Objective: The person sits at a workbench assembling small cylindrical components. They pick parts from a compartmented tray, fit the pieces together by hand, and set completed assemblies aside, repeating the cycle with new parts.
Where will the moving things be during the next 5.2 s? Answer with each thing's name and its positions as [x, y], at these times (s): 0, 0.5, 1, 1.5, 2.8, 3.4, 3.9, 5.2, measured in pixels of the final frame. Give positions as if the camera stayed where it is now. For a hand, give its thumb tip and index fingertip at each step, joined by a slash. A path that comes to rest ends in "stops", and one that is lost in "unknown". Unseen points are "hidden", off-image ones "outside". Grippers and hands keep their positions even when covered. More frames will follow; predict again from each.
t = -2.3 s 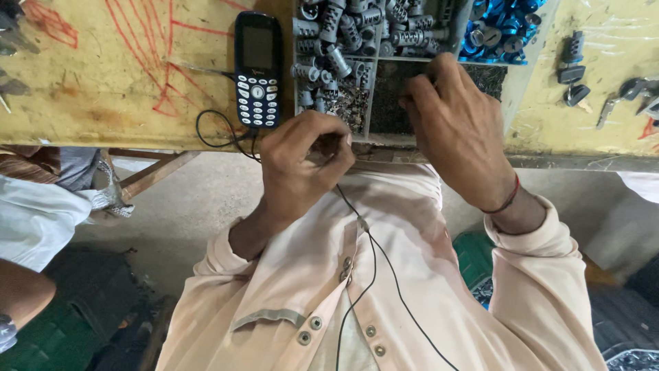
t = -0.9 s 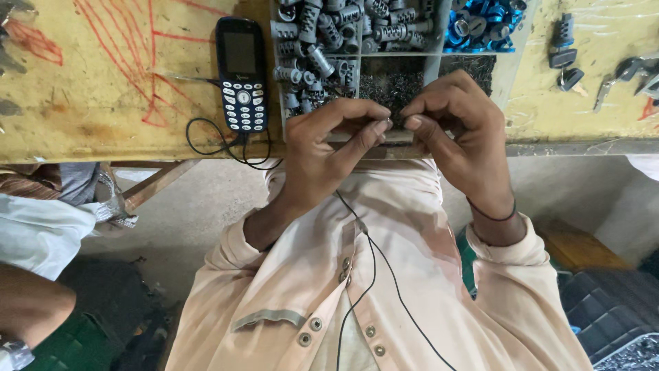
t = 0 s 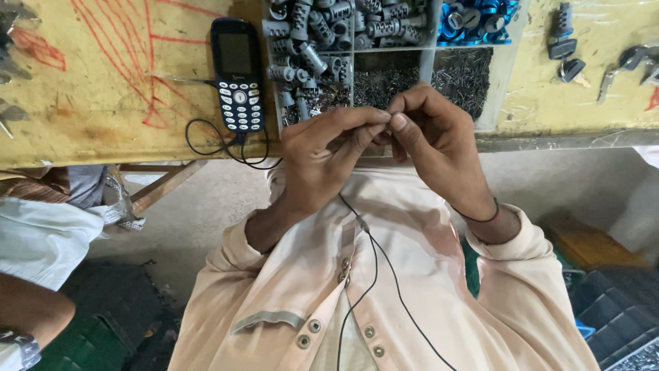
grey lock cylinder: hidden hidden hidden hidden hidden hidden [411, 19] [401, 158]
left hand: [375, 127]/[381, 112] [379, 135]/[382, 116] [385, 152]/[386, 143] [389, 149]/[387, 140] [398, 156]/[399, 145] [380, 154]/[385, 149] [382, 154]/[387, 147] [396, 174]/[389, 151]
right hand: [395, 118]/[391, 117] [397, 133]/[399, 128] [426, 121]/[438, 112] [461, 100]/[467, 99] [412, 160]/[419, 152] [408, 128]/[413, 104] [417, 38]/[429, 13] [399, 164]/[405, 139]

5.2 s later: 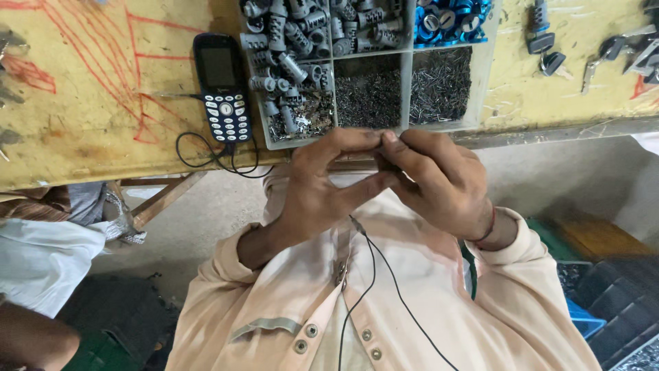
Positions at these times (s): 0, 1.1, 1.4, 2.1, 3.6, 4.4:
grey lock cylinder: [383, 155] [385, 146] [394, 147] [388, 167] hidden hidden
blue lock cap: hidden [436, 115] [407, 148] [398, 166] hidden hidden
left hand: [379, 170]/[371, 149] [381, 162]/[383, 154] [385, 162]/[389, 149] [402, 172]/[403, 149] [329, 129]/[323, 126] [321, 125]/[311, 120]
right hand: [382, 161]/[383, 135] [441, 132]/[460, 93] [422, 156]/[417, 139] [407, 169]/[417, 128] [411, 99]/[432, 66] [402, 105]/[396, 95]

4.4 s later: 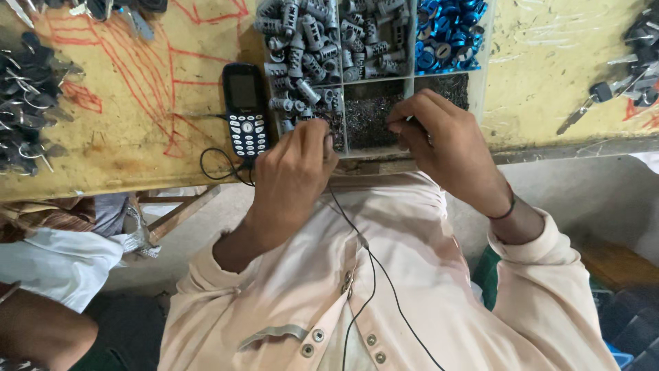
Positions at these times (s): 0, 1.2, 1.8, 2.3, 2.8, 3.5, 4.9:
left hand: [329, 145]/[320, 140] [365, 162]/[365, 153] [377, 164]/[378, 151] [386, 176]/[390, 164] [401, 185]/[404, 175] [379, 169]/[386, 160] [371, 171]/[376, 166]
right hand: [404, 127]/[398, 118] [391, 154]/[385, 159] [393, 156]/[386, 158] [400, 161]/[399, 143] [445, 121]/[452, 116] [398, 171]/[403, 163] [369, 73]/[378, 40]

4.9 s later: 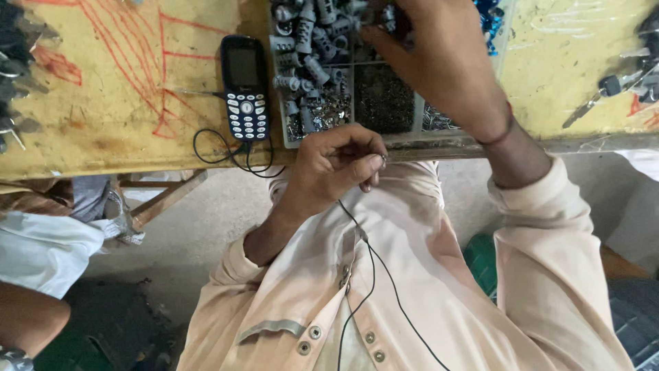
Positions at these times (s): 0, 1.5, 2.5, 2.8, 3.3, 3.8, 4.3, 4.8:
black-headed keys on a ring: [609, 87] [609, 87] [609, 87] [609, 87] [609, 87] [609, 87] [591, 89] [432, 172]
grey lock cylinder: [362, 14] [389, 141] [379, 153] [393, 146] [396, 141] [382, 140] [367, 139] [389, 163]
blue lock cap: hidden hidden hidden [464, 92] [410, 142] [393, 154] [382, 138] [400, 162]
left hand: [376, 160]/[380, 155] [376, 142]/[373, 144] [374, 155]/[378, 143] [388, 153]/[389, 146] [385, 159]/[394, 145] [385, 166]/[397, 143] [386, 146]/[390, 126] [393, 166]/[406, 145]
right hand: [379, 55]/[391, 19] [410, 143]/[402, 125] [468, 19]/[478, 8] [464, 85]/[466, 81] [423, 145]/[416, 125] [398, 157]/[410, 131] [573, 103]/[598, 94] [450, 174]/[446, 144]

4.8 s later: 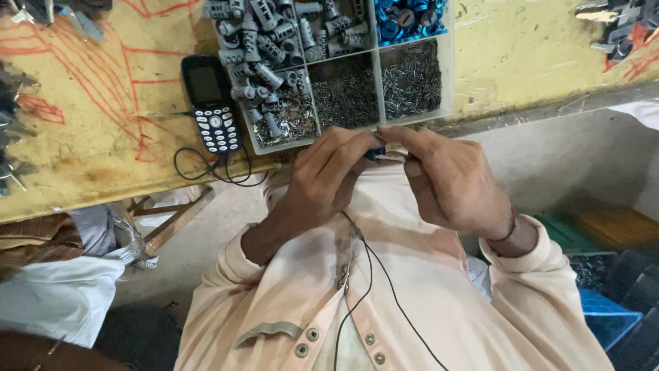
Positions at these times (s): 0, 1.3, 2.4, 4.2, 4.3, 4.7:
black-headed keys on a ring: [399, 157] [510, 40] stops
grey lock cylinder: [366, 155] [514, 8] stops
blue lock cap: [377, 153] [513, 23] stops
left hand: [365, 156]/[370, 134] [300, 132]/[295, 130] [350, 143]/[349, 125] [353, 164]/[359, 154] [352, 161]/[358, 152] [342, 147]/[351, 143]
right hand: [422, 157]/[410, 127] [355, 103]/[356, 93] [373, 130]/[374, 115] [368, 163]/[364, 144] [367, 149]/[362, 128] [364, 49]/[356, 24]

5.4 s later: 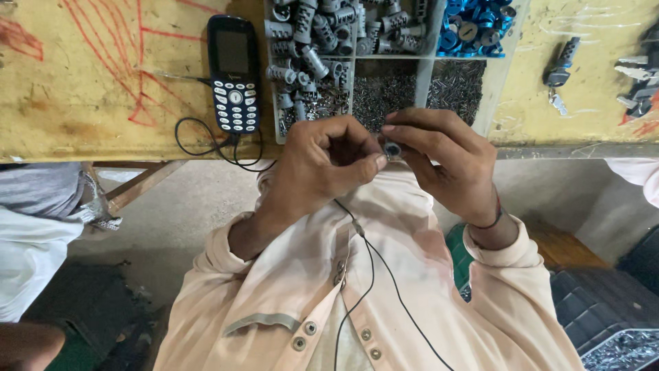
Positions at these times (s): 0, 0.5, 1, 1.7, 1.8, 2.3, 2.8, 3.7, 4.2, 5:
black-headed keys on a ring: [556, 79] [556, 79] [556, 79] [556, 79] [556, 79] [556, 79] [556, 79] [433, 133] [412, 161] hidden
grey lock cylinder: [569, 49] [569, 49] [569, 49] [569, 49] [569, 49] [569, 49] [569, 49] [401, 124] [401, 122] hidden
grey lock cylinder: [391, 149] [389, 150] [390, 148] [395, 149] [398, 140] [393, 155] [389, 176] [385, 149] [411, 184] hidden
blue lock cap: [563, 64] [563, 64] [563, 64] [563, 64] [563, 64] [563, 64] [563, 64] [415, 125] [403, 134] hidden
blue lock cap: hidden hidden hidden [500, 41] [478, 77] [400, 155] [401, 180] [399, 151] [412, 170] hidden
left hand: [380, 162]/[373, 157] [380, 156]/[370, 152] [389, 156]/[389, 139] [386, 155]/[392, 145] [389, 156]/[397, 146] [390, 166]/[394, 159] [398, 188]/[405, 164] [387, 157]/[398, 133] [400, 176]/[399, 156] [308, 127]/[309, 124]
right hand: [401, 141]/[390, 127] [412, 150]/[398, 139] [434, 121]/[432, 104] [519, 25]/[514, 12] [476, 87]/[481, 64] [405, 162]/[405, 142] [478, 142]/[488, 112] [431, 141]/[458, 141] [396, 193]/[406, 143] [399, 118]/[390, 100]

